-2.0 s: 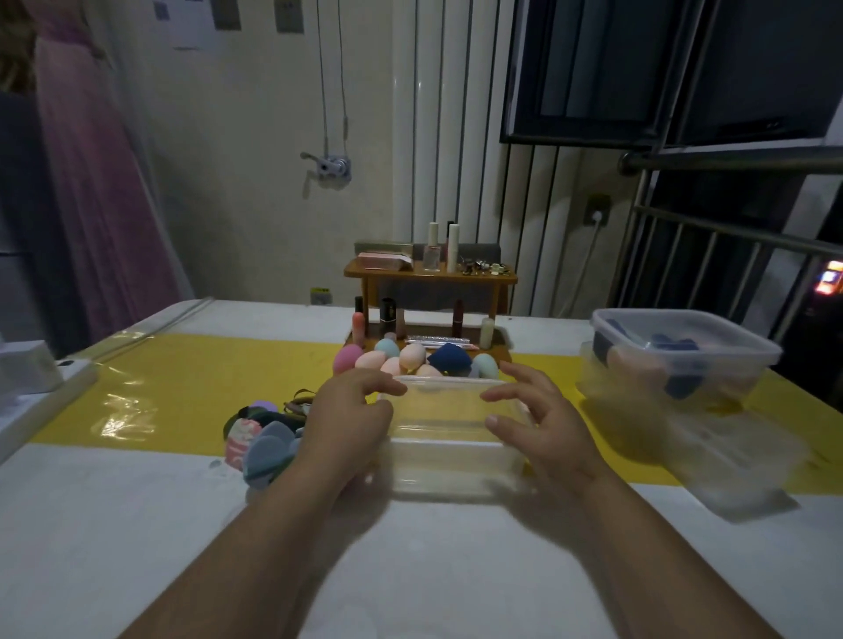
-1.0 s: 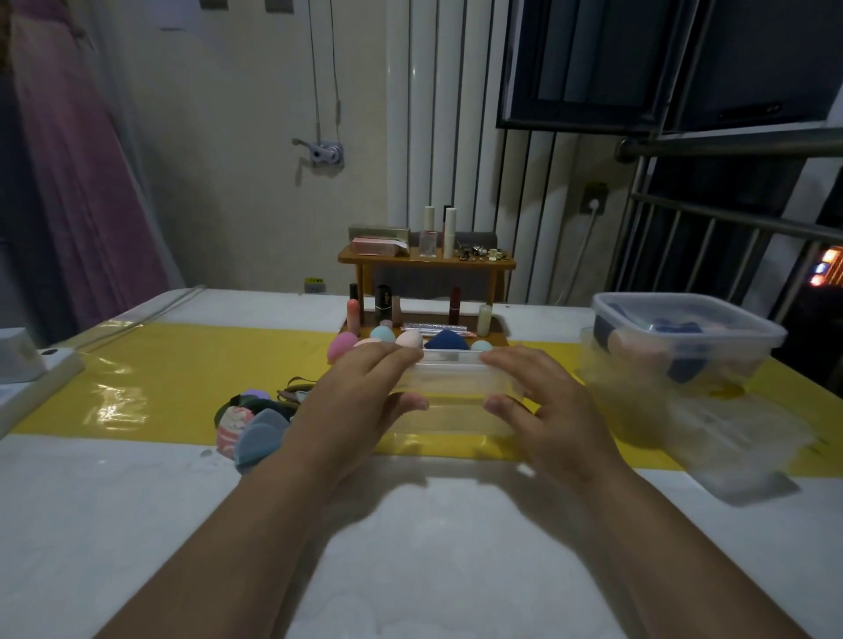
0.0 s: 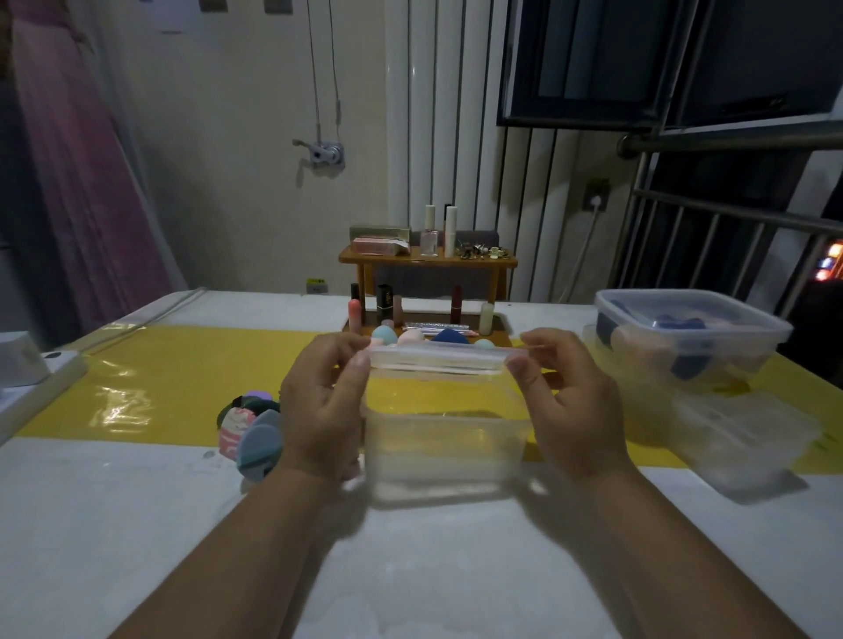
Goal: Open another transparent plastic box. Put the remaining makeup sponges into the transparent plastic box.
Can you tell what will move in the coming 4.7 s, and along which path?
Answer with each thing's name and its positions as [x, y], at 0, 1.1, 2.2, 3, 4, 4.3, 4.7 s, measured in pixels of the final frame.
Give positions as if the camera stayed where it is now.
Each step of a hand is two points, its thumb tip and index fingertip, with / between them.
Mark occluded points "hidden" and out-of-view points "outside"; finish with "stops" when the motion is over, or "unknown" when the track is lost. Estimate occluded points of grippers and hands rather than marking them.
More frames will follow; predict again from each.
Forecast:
transparent plastic box with hinged lid: [443, 441] [432, 436] [431, 423] [433, 419] [424, 426] stops
mint green makeup sponge: [483, 345] [483, 345] [485, 349] [451, 304] [368, 406] stops
left hand: [363, 351]/[378, 348] [363, 393]/[381, 336] [374, 378]/[359, 318] [356, 386]/[358, 320] [356, 389]/[358, 319] [354, 389]/[358, 319] [357, 383]/[358, 316]
right hand: [512, 348]/[517, 342] [487, 387]/[479, 348] [469, 365]/[472, 347] [452, 309]/[445, 294] [375, 413]/[375, 400] [387, 403]/[378, 387] [391, 374]/[389, 365]

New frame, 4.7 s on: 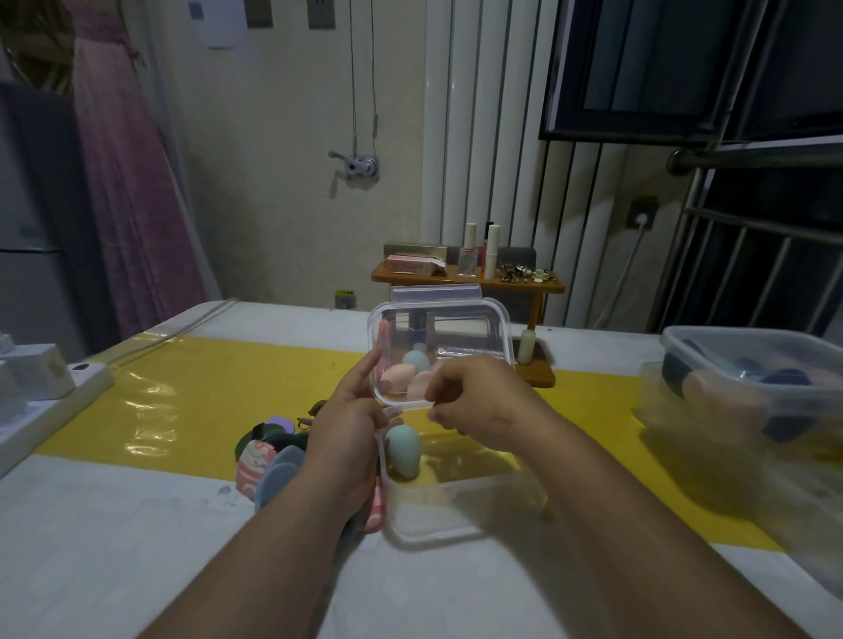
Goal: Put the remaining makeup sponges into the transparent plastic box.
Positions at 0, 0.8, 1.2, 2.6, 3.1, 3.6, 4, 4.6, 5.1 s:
navy blue makeup sponge: [487, 376] [487, 376] [488, 378] [444, 426] [436, 434] stops
left hand: [387, 421]/[391, 346] [372, 415]/[369, 345] [376, 414]/[376, 347] [381, 408]/[378, 343] [385, 414]/[379, 348] [378, 414]/[373, 344] stops
right hand: [424, 411]/[422, 402] [502, 391]/[508, 353] [487, 388]/[492, 351] [455, 447]/[439, 403] [441, 461]/[435, 417] [439, 465]/[427, 417] [451, 424]/[434, 398] [510, 384]/[507, 365] [507, 387]/[508, 375]

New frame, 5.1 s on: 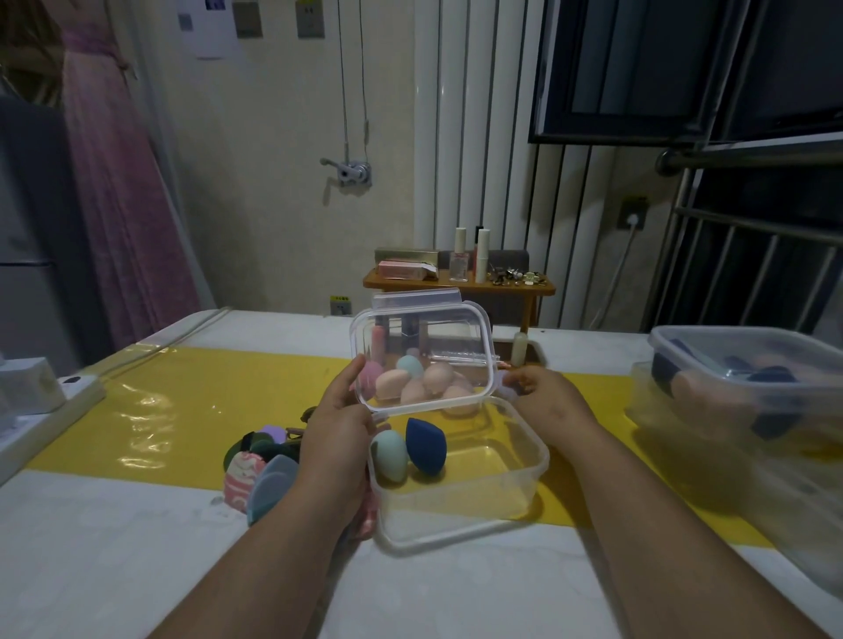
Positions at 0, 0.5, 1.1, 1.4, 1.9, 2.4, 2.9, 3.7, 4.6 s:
lavender gourd-shaped makeup sponge: [504, 386] [503, 339] [473, 395] [471, 420] [460, 445] [456, 445] [471, 453] stops
right hand: [499, 390]/[500, 378] [506, 357]/[526, 349] [472, 403]/[464, 372] [469, 439]/[462, 400] [463, 457]/[465, 418] [461, 453]/[467, 416] [469, 423]/[469, 397] [520, 393]/[503, 388] [484, 402]/[482, 403]

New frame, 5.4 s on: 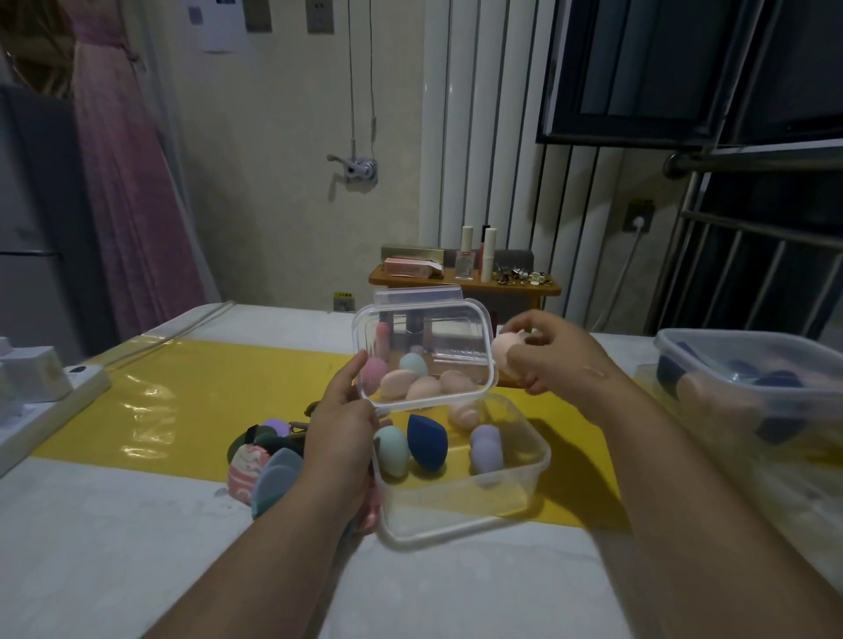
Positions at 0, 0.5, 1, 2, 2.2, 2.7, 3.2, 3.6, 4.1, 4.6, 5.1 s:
peach makeup sponge: [508, 350] [463, 420] [453, 440] [455, 439] [453, 431] stops
pale pink makeup sponge: [465, 414] [465, 414] [465, 414] [465, 414] [465, 414] hidden hidden hidden [486, 402] [499, 407] [513, 343]
right hand: [508, 353]/[501, 329] [462, 431]/[456, 398] [460, 449]/[449, 418] [465, 441]/[460, 416] [482, 410]/[475, 404] [480, 448]/[487, 428] [478, 431]/[474, 407] [506, 394]/[493, 393] [473, 424]/[457, 405] [510, 412]/[498, 404] [518, 354]/[524, 329]

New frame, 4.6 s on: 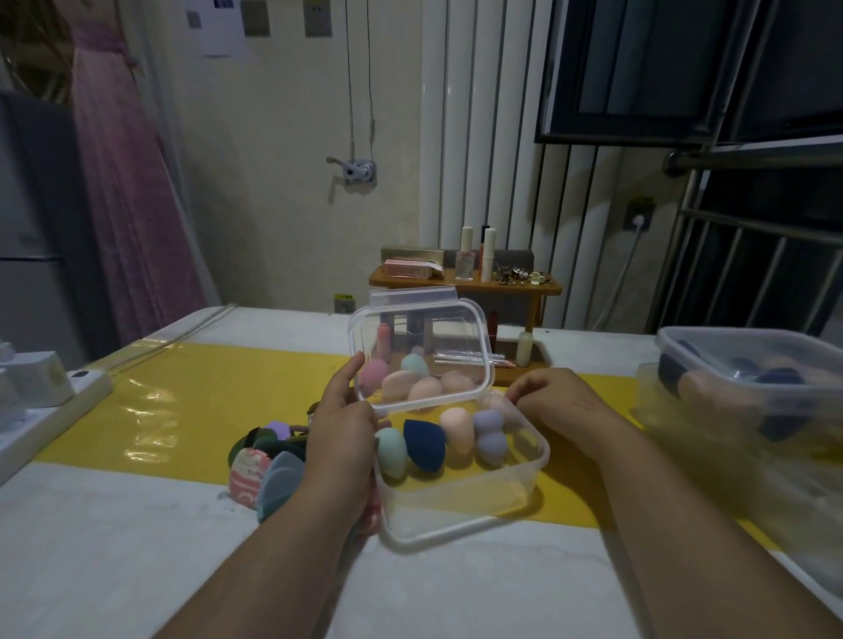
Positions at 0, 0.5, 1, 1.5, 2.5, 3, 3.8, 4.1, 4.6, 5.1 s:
pale pink makeup sponge: [501, 407] [514, 343] [424, 442] [399, 475] stops
pale pink makeup sponge: [456, 383] [456, 383] [456, 383] [456, 383] [456, 383] [456, 383] [456, 380] [492, 365] [461, 380] [441, 452]
left hand: [366, 416]/[362, 350] [374, 414]/[369, 348] [378, 415]/[370, 349] [375, 418]/[370, 346] [375, 417]/[365, 350] [364, 414]/[359, 347] [353, 415]/[345, 350] [361, 419]/[352, 349] stops
right hand: [512, 412]/[500, 404] [519, 354]/[525, 329] [428, 444]/[417, 414] [402, 475]/[405, 457] [421, 385]/[419, 389] [506, 374]/[483, 371] [463, 399]/[464, 399] [498, 379]/[495, 362] [458, 381]/[450, 365] [446, 459]/[440, 437]

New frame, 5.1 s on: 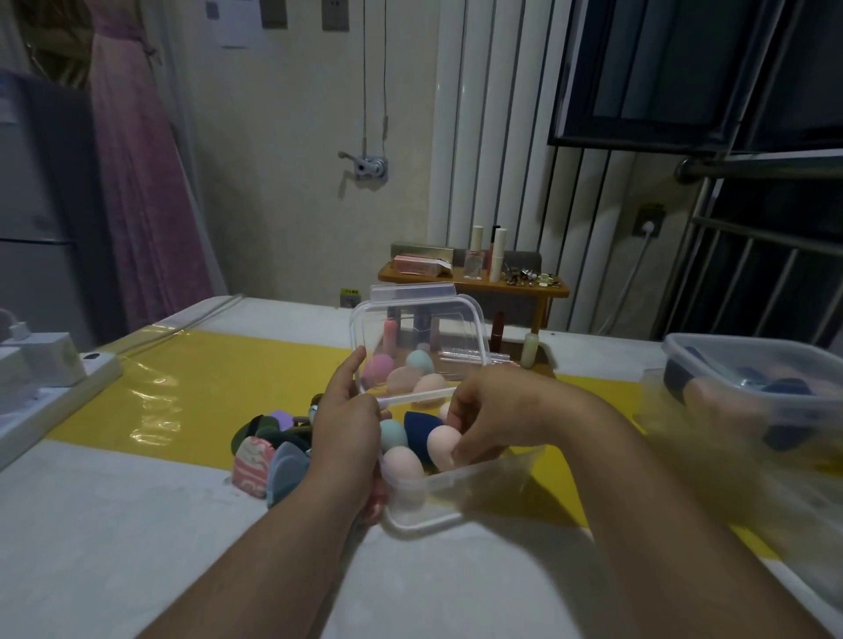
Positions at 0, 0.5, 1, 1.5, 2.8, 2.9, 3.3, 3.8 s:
transparent plastic box with hinged lid: [457, 460] [458, 460] [458, 458] [459, 459] [474, 469] [479, 468] [514, 466] [529, 465]
pale pink makeup sponge: [445, 448] [436, 461] [437, 460] [439, 458] [454, 476] stops
left hand: [371, 408]/[363, 344] [376, 411]/[365, 345] [374, 408]/[365, 344] [374, 410]/[365, 344] [386, 416]/[398, 351] [388, 411]/[398, 359] [409, 383]/[424, 373] [430, 381]/[426, 353]
right hand: [449, 455]/[444, 433] [443, 463]/[443, 444] [446, 459]/[453, 449] [447, 460]/[450, 446] [519, 395]/[496, 382] [524, 406]/[502, 385] [566, 414]/[552, 397] [584, 411]/[569, 398]

